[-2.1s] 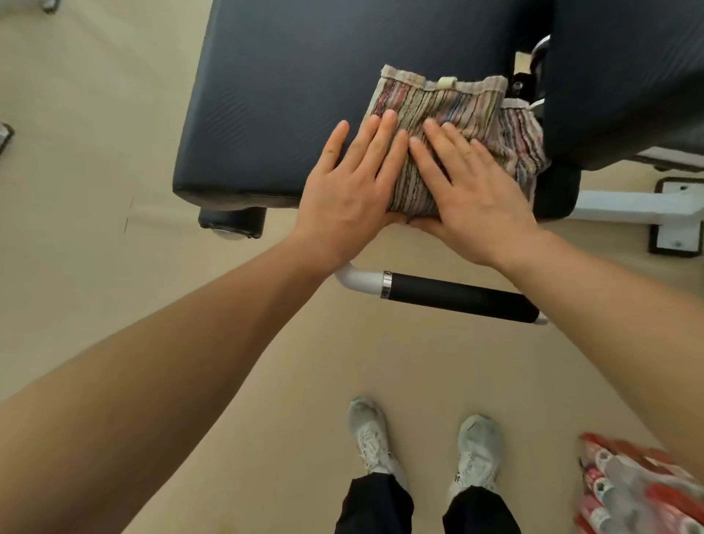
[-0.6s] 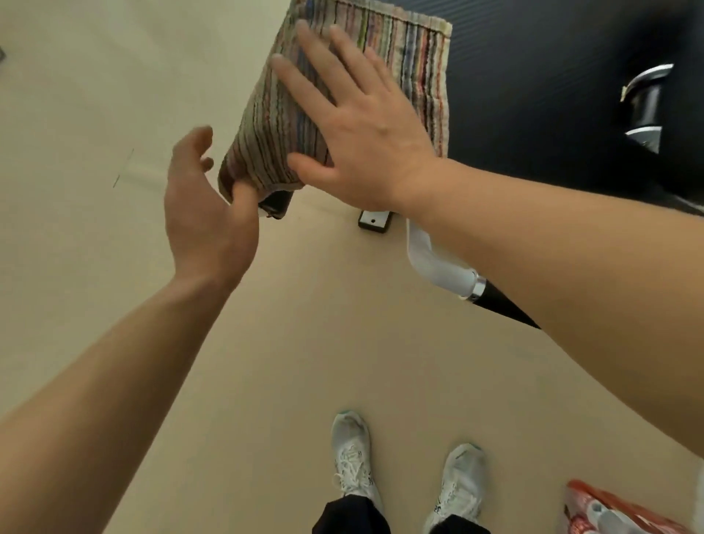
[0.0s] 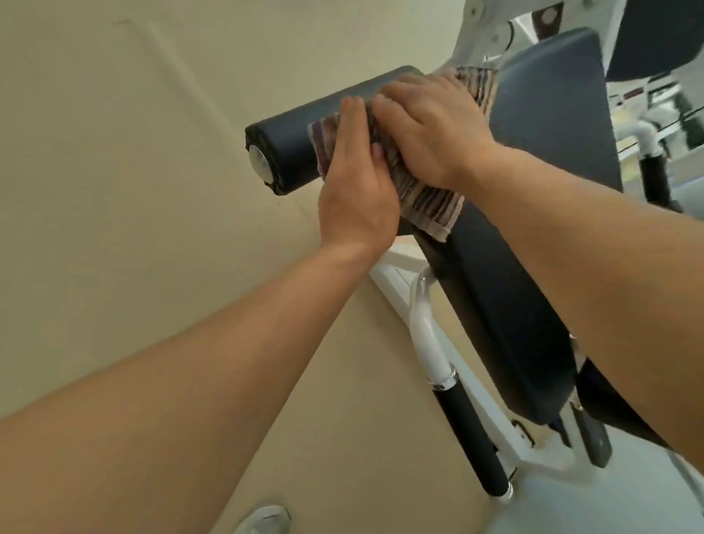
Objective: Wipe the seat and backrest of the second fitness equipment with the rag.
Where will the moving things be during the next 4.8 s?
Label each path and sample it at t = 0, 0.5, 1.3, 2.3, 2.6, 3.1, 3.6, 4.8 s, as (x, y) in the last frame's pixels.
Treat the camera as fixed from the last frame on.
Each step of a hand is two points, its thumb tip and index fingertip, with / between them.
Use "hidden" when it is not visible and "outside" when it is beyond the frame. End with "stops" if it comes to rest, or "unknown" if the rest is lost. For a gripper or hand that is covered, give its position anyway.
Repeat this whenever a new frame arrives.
multicolored striped rag: (401, 149) (408, 152) (379, 151) (417, 121) (450, 105) (518, 76) (555, 56) (515, 85)
left hand: (381, 136)/(371, 97) (402, 243)/(374, 166) (360, 225)/(359, 173) (380, 129)/(365, 95) (424, 81)/(425, 70) (499, 60)/(498, 54) (542, 40)/(556, 41) (511, 68)/(525, 50)
right hand: (377, 98)/(374, 124) (403, 212)/(388, 152) (376, 209)/(345, 153) (410, 105)/(425, 74) (434, 79)/(461, 62) (509, 59)/(528, 38) (561, 46)/(552, 54) (515, 45)/(543, 39)

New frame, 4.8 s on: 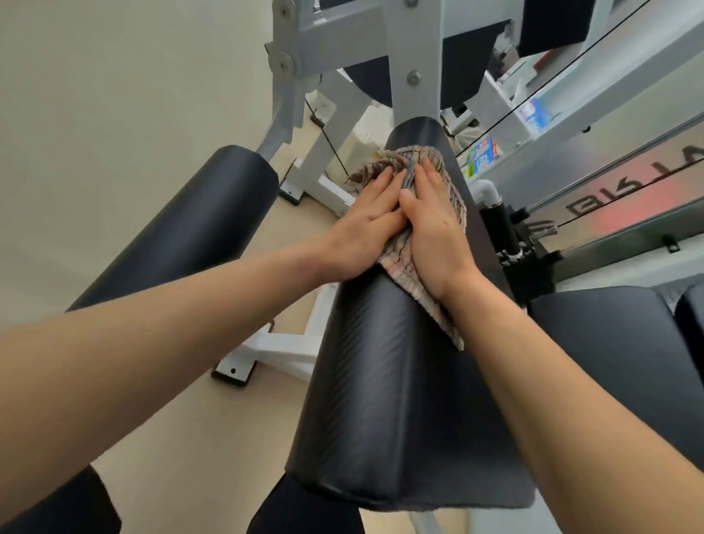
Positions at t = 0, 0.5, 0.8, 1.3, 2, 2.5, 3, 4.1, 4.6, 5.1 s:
multicolored striped rag: (409, 220) (412, 151) (404, 165) (392, 362) (418, 373) (478, 378) (489, 329) (447, 197) (417, 163) (426, 167)
left hand: (402, 207)/(399, 171) (407, 136)/(414, 137) (400, 164)/(399, 160) (379, 380)/(375, 299) (414, 398)/(420, 319) (506, 415)/(496, 346) (505, 336)/(500, 295) (456, 157)/(439, 155) (408, 125)/(405, 142) (419, 135)/(405, 146)
right hand: (404, 191)/(415, 160) (407, 125)/(402, 142) (405, 154)/(405, 151) (381, 342)/(396, 265) (422, 359)/(443, 304) (479, 391)/(493, 354) (497, 329)/(501, 301) (468, 173)/(447, 168) (449, 127)/(422, 152) (456, 144)/(435, 161)

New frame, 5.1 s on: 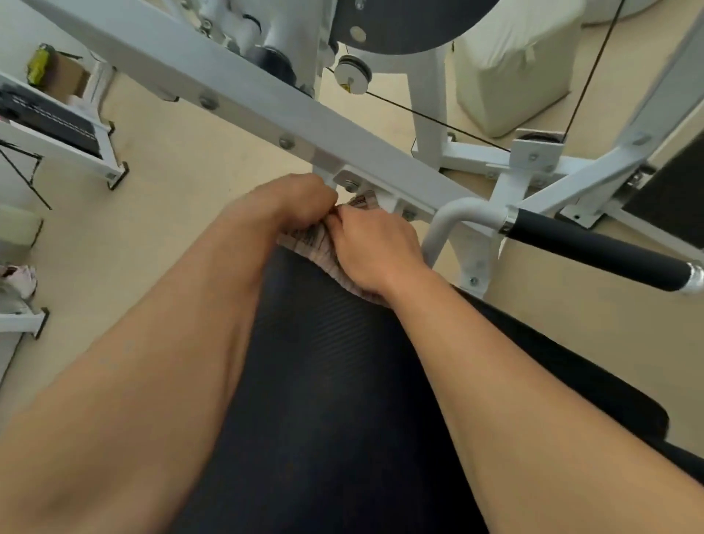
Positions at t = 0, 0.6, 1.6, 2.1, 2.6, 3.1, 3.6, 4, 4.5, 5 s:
multicolored striped rag: (330, 240) (393, 281) (546, 386) (597, 419) (602, 412) (491, 355) (331, 231) (352, 236) (352, 484) outside
left hand: (323, 196)/(320, 214) (375, 238)/(378, 240) (554, 331)/(538, 343) (653, 388)/(619, 399) (643, 384)/(630, 390) (492, 303)/(498, 293) (312, 204)/(331, 210) (320, 218)/(327, 220) (308, 497)/(304, 464) outside
right hand: (333, 209)/(340, 225) (431, 261)/(435, 284) (580, 383)/(562, 370) unknown

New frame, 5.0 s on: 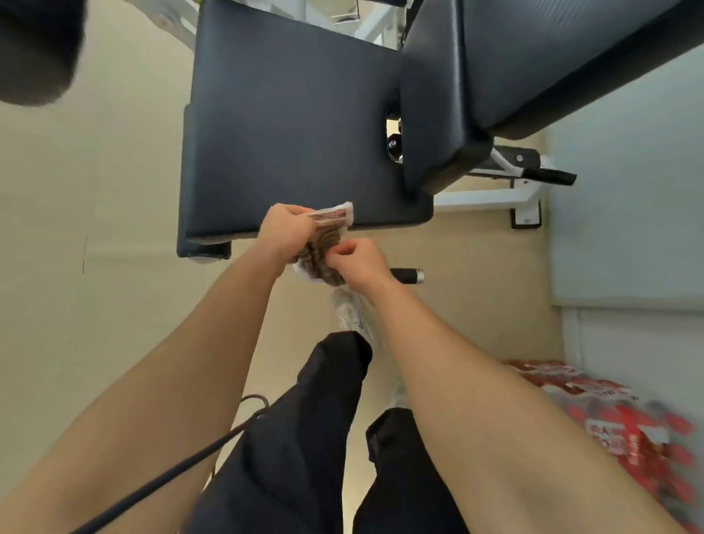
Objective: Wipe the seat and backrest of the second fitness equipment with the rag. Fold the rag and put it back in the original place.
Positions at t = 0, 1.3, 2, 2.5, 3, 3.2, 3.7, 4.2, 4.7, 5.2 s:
multicolored striped rag: (323, 244) outside outside outside outside outside outside outside outside outside
left hand: (314, 230)/(328, 221) outside outside outside outside outside outside outside outside outside
right hand: (329, 266)/(324, 267) outside outside outside outside outside outside outside outside outside

